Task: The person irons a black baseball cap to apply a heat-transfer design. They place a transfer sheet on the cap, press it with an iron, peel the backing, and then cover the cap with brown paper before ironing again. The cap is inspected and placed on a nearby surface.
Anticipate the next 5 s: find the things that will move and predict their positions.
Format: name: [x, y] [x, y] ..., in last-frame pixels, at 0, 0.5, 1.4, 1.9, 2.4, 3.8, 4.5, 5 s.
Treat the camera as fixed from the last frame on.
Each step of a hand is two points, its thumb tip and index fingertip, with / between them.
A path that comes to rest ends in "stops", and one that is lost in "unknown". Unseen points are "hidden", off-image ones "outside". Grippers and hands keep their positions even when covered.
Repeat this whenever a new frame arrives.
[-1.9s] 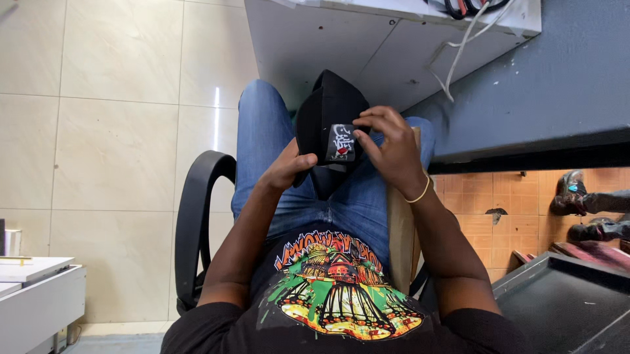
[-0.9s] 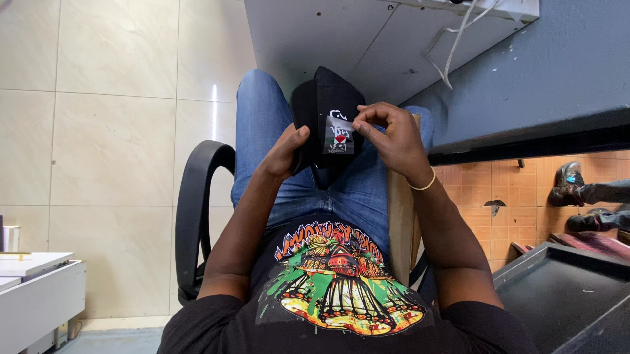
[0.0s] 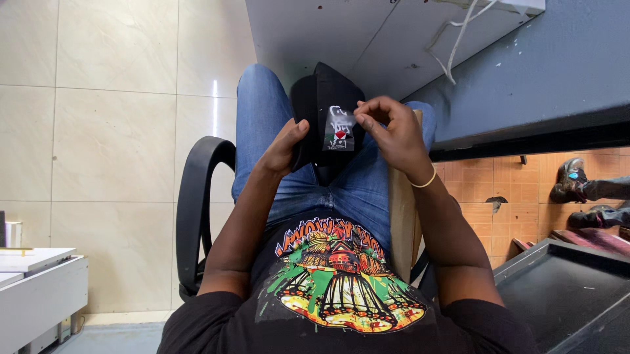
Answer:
black baseball cap: [326, 114] [330, 97] [326, 92] [321, 107] [319, 92] [331, 91] stops
clothes iron with grey handle: hidden hidden hidden hidden outside [364, 131] [365, 135] [362, 136]
clear printed transfer sheet: [340, 131] [348, 114] [343, 107] [335, 114] [334, 103] hidden hidden hidden
left hand: [310, 123]/[332, 114] [336, 151]/[339, 112] [327, 150]/[324, 107] [279, 126]/[309, 112] [303, 149]/[307, 92] [344, 158]/[332, 127] stops
right hand: [356, 115]/[356, 112] [340, 120]/[356, 129] [349, 106]/[362, 116] outside outside [367, 149]/[383, 143] [368, 155]/[382, 150] [367, 155]/[381, 153]

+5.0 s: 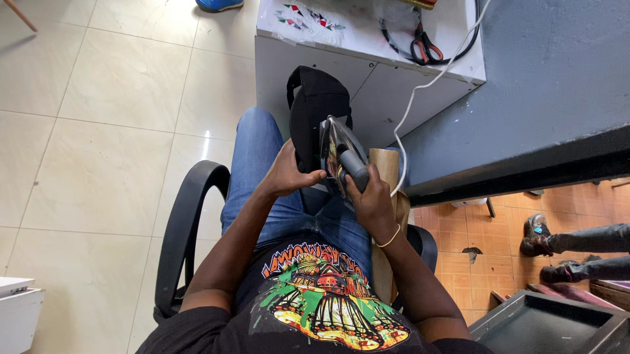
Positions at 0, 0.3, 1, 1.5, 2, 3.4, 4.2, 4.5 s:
black baseball cap: [318, 115] [317, 116] [317, 116] [316, 115] [311, 112] [303, 103] [302, 108] [300, 109]
clothes iron with grey handle: [345, 157] [343, 157] [342, 158] [342, 160] [338, 164] stops
left hand: [324, 173]/[320, 144] [323, 169]/[319, 143] [323, 167]/[319, 143] [321, 168]/[318, 142] [315, 166]/[311, 136] [307, 168]/[294, 137] [308, 168]/[300, 131] [305, 169]/[301, 139]
right hand: [348, 175]/[360, 176] [346, 174]/[358, 175] [344, 174]/[358, 175] [342, 176]/[356, 176] [335, 181]/[349, 178] [330, 182]/[343, 178] [335, 182]/[349, 185] [334, 179]/[347, 182]

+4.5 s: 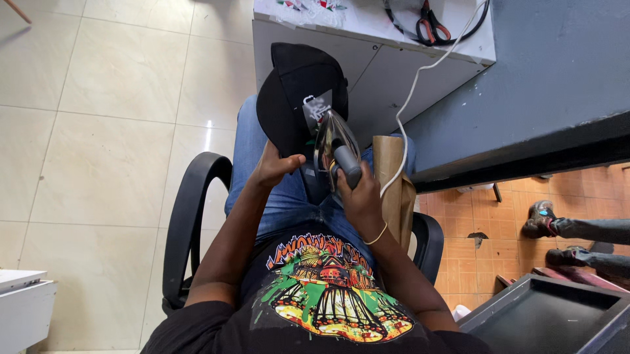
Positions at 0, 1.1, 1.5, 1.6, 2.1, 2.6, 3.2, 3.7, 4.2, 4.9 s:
left hand: [309, 159]/[303, 128] [309, 155]/[304, 119] [303, 156]/[298, 122] [305, 153]/[299, 116] [300, 150]/[289, 109] [304, 152]/[295, 112] [301, 157]/[300, 133] [298, 163]/[296, 135] [311, 149]/[303, 113] [283, 127]/[308, 130]
right hand: [339, 169]/[352, 172] [330, 178]/[342, 174] [331, 177]/[343, 173] [332, 176]/[343, 173] [334, 175]/[344, 171] [337, 172]/[349, 167] [339, 169]/[350, 169] [341, 171]/[348, 171] [334, 174]/[344, 175] [338, 176]/[347, 174]

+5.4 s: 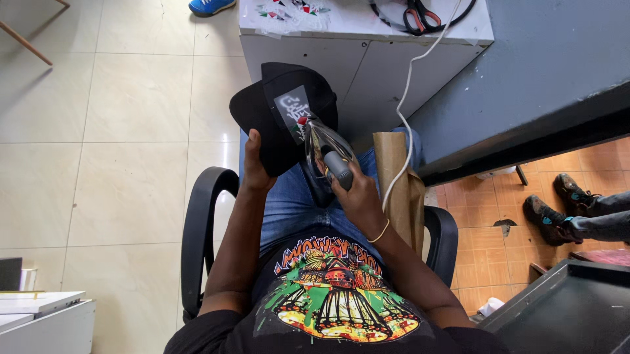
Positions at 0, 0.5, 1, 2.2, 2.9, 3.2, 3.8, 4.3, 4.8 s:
left hand: [253, 132]/[282, 125] [277, 138]/[294, 114] [283, 140]/[290, 110] [279, 142]/[283, 112] [279, 141]/[286, 108] [285, 144]/[283, 108] [277, 148]/[281, 115] [244, 129]/[274, 110] [292, 152]/[293, 125]

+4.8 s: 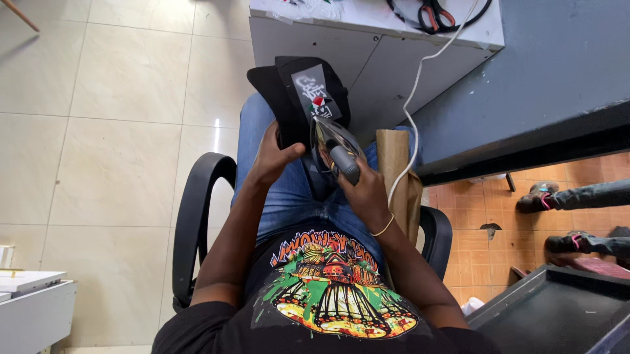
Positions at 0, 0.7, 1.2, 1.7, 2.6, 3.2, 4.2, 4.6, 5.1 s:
black baseball cap: [299, 100] [300, 98] [297, 96] [298, 96] [297, 96] [294, 100] [301, 107] [305, 117] [303, 113]
clothes iron with grey handle: [338, 153] [334, 152] [333, 151] [333, 151] [332, 151] [336, 145] [339, 145] [353, 141] [341, 138]
left hand: [302, 143]/[303, 116] [314, 143]/[301, 133] [313, 143]/[300, 133] [310, 144]/[298, 135] [307, 147]/[298, 135] [300, 149]/[296, 115] [295, 154]/[297, 117] [296, 142]/[306, 119] [312, 148]/[309, 120]
right hand: [339, 173]/[348, 167] [337, 169]/[344, 166] [334, 171]/[343, 168] [335, 171]/[343, 168] [335, 171]/[343, 170] [343, 164]/[352, 170] [348, 162]/[356, 165] [359, 155]/[375, 165] [341, 157]/[363, 167]

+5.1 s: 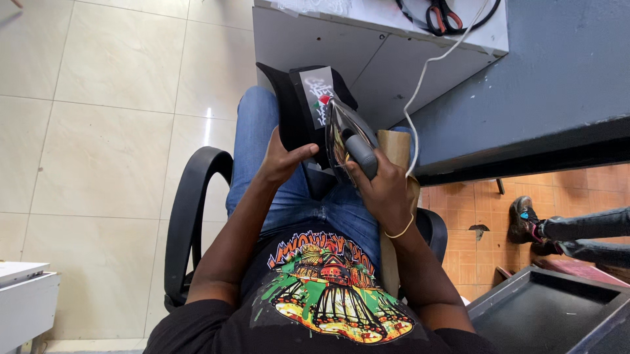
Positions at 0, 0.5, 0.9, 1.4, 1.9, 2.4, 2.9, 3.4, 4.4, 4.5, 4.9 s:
black baseball cap: [309, 112] [317, 115] [322, 111] [318, 112] [323, 109] [328, 107] [333, 107] [335, 116] [338, 125] stops
clothes iron with grey handle: [352, 142] [352, 146] [353, 143] [382, 134] outside outside outside outside hidden hidden hidden
clear printed transfer sheet: [319, 97] [327, 98] [336, 94] [332, 102] [335, 103] [338, 101] [345, 101] [347, 114] [366, 122] [370, 126] [364, 132]
left hand: [316, 148]/[315, 119] [307, 128]/[318, 122] [296, 127]/[317, 124] [308, 125]/[312, 126] [313, 127]/[305, 138] [316, 125]/[308, 139] [321, 125]/[315, 139] [323, 148]/[330, 127] [324, 152]/[330, 132] stops
right hand: [347, 160]/[368, 170] [345, 158]/[366, 167] [345, 156]/[363, 165] [420, 129]/[397, 145] outside outside outside [374, 109]/[374, 96] [380, 116]/[376, 112] [376, 114]/[375, 109] [371, 122]/[370, 120]

